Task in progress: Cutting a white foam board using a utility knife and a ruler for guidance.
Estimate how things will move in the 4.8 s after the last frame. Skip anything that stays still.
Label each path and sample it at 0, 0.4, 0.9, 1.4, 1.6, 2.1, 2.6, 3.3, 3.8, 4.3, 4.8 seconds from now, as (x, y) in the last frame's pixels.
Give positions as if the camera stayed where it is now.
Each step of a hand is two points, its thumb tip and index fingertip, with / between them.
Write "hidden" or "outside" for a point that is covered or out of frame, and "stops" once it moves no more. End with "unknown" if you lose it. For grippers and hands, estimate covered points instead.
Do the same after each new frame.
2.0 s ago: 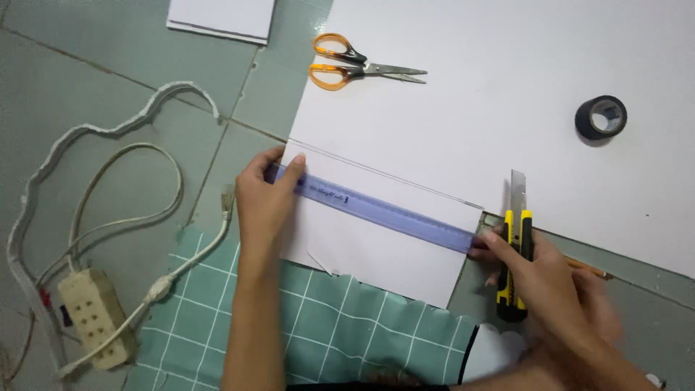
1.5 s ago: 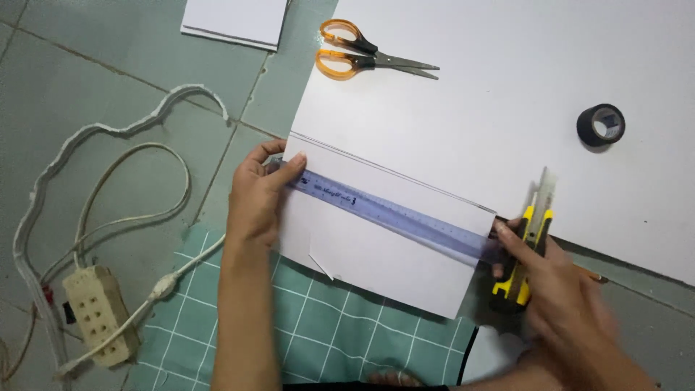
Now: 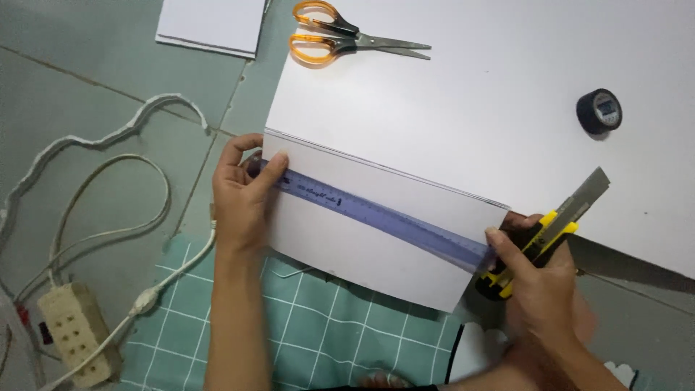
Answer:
translucent blue ruler: (371, 215) (372, 213) (371, 209) (367, 194) (365, 187) (363, 171) (342, 209) (342, 169) (333, 226) (344, 265) (271, 239)
yellow and black utility knife: (541, 236) (535, 234) (551, 228) (555, 231) (557, 228) (551, 228) (553, 225) (557, 230) (543, 237) (514, 238) (521, 237)
large white foam board: (489, 111) (485, 113) (493, 105) (488, 107) (489, 105) (488, 103) (490, 103) (497, 102) (505, 92) (494, 110) (490, 90)
left hand: (285, 163)/(269, 139) (285, 159)/(270, 137) (280, 155)/(261, 130) (275, 138)/(250, 110) (274, 130)/(253, 106) (279, 109)/(259, 72) (270, 136)/(265, 97) (278, 124)/(273, 84) (283, 151)/(274, 113) (281, 186)/(262, 160) (216, 142)/(199, 107)
right hand: (498, 240)/(521, 225) (492, 240)/(518, 218) (501, 236)/(532, 215) (499, 237)/(536, 216) (497, 231)/(531, 208) (497, 225)/(526, 194) (503, 228)/(527, 192) (523, 223)/(531, 195) (516, 223)/(520, 204) (492, 219)/(489, 219) (500, 218)/(495, 219)

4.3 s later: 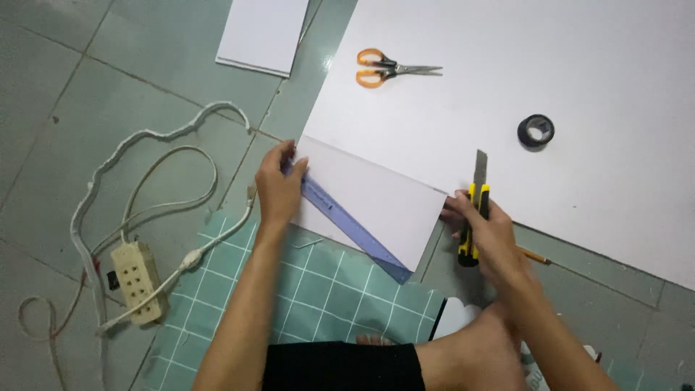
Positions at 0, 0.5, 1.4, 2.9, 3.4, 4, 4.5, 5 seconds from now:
translucent blue ruler: (346, 223) (294, 194) (263, 163) stops
yellow and black utility knife: (475, 210) (480, 210) (345, 128) (332, 126) (332, 126) (331, 126) (334, 127) (338, 129)
large white foam board: (470, 122) (462, 101) stops
left hand: (305, 162)/(293, 143) (264, 125)/(257, 100) (338, 160)/(297, 129) (334, 156)/(294, 125) stops
right hand: (457, 192)/(459, 199) (463, 193)/(464, 199) (340, 136)/(344, 131) (335, 127)/(331, 112) (335, 129)/(331, 109) (335, 130)/(327, 110) (338, 131)/(330, 110) (345, 133)/(336, 110)

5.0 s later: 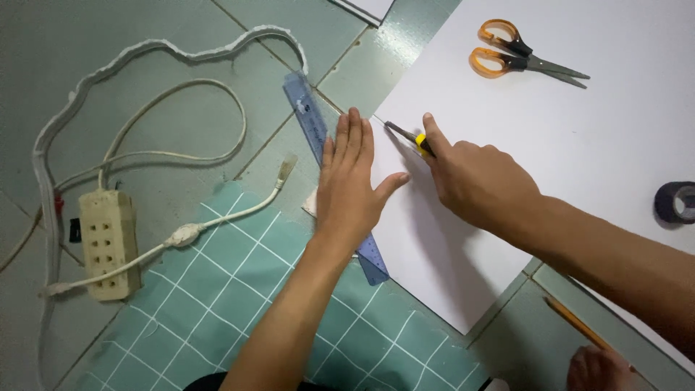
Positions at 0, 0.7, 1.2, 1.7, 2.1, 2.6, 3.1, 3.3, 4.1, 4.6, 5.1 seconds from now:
yellow and black utility knife: (429, 147) (433, 149) (440, 153) (445, 159) (447, 161) (449, 162) (453, 163) (454, 165) (463, 173) (465, 176) (471, 180)
right hand: (440, 157)/(431, 120) (444, 158)/(437, 127) (450, 164)/(443, 131) (456, 168)/(445, 134) (461, 174)/(448, 138) (461, 175)/(450, 143) (463, 175)/(451, 141) (465, 180)/(453, 149) (473, 187)/(462, 153) (476, 191)/(466, 154) (481, 197)/(471, 163)

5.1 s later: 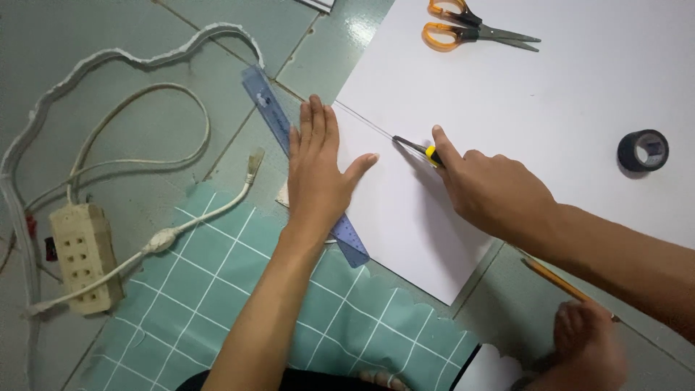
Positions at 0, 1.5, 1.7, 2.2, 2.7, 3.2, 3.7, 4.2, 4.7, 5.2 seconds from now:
yellow and black utility knife: (439, 156) (451, 164) (451, 164) (453, 165) (456, 166) (459, 170) (461, 173) (464, 174) (467, 176) (469, 177)
right hand: (449, 172)/(437, 140) (461, 181)/(446, 148) (463, 181)/(447, 146) (465, 182)/(449, 146) (465, 185)/(453, 155) (471, 188)/(455, 149) (471, 188)/(459, 154) (473, 191)/(461, 158) (474, 191)/(463, 156) (482, 193)/(467, 156)

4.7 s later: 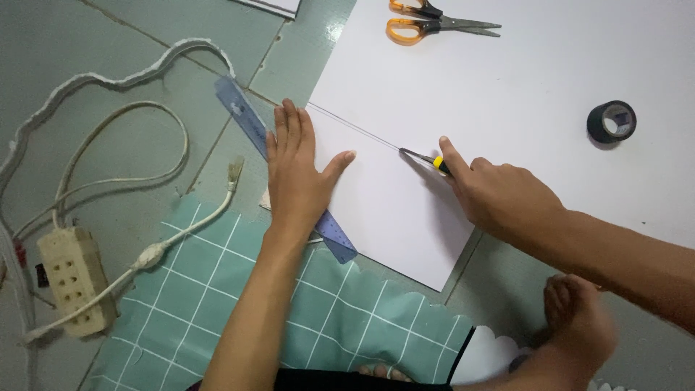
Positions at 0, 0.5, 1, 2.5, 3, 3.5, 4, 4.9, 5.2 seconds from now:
yellow and black utility knife: (446, 166) (448, 167) (452, 169) (460, 173) (461, 173) (466, 177) (467, 177) (475, 182) (476, 183)
right hand: (454, 180)/(440, 147) (462, 182)/(445, 146) (462, 185)/(447, 151) (472, 194)/(457, 147) (468, 196)/(458, 152) (471, 199)/(463, 156) (473, 199)/(465, 156) (480, 203)/(474, 159) (482, 202)/(473, 162)

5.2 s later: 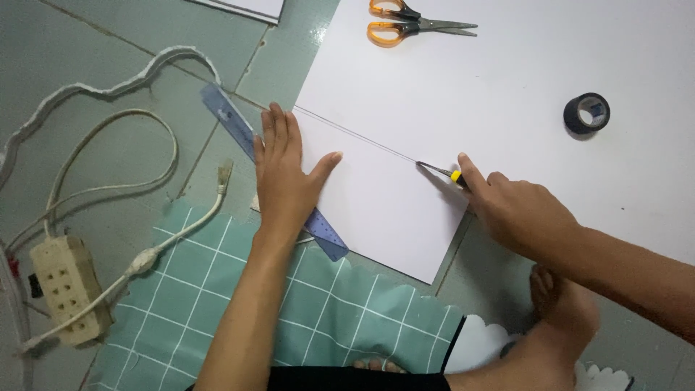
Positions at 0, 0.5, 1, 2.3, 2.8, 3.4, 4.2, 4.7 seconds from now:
yellow and black utility knife: (464, 179) (466, 182) (469, 184) (485, 192) (489, 193) (502, 201) (511, 204) (538, 217)
right hand: (470, 198)/(460, 158) (468, 201)/(464, 160) (474, 204)/(468, 163) (490, 215)/(484, 172) (498, 218)/(489, 173) (507, 224)/(502, 185) (516, 227)/(511, 190) (542, 235)/(535, 201)

